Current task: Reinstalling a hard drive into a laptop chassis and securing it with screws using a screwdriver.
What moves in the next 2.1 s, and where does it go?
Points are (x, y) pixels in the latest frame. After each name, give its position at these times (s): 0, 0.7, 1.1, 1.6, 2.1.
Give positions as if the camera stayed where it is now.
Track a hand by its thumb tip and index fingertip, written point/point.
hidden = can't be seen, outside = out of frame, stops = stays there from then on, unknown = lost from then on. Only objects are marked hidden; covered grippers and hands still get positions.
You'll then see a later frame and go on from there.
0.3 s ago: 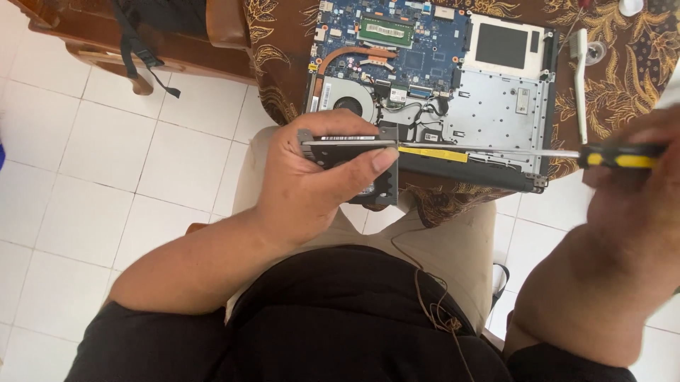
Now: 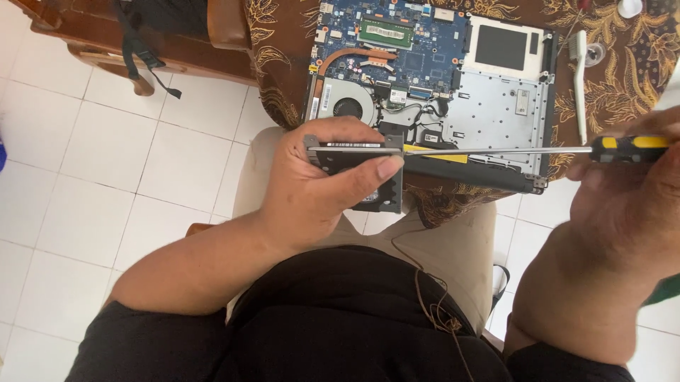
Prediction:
hard drive in metal caddy: (361, 171) (356, 164) (352, 161) (352, 157) (371, 154)
black and yellow screwdriver: (555, 151) (550, 144) (545, 126) (537, 137) hidden
left hand: (388, 161)/(383, 148) (379, 153)/(371, 138) (376, 151)/(366, 133) (378, 148)/(371, 137) (363, 119)/(371, 112)
right hand: (629, 158)/(644, 127) outside/(656, 129) (661, 124)/(628, 69) (656, 116)/(619, 106) unknown

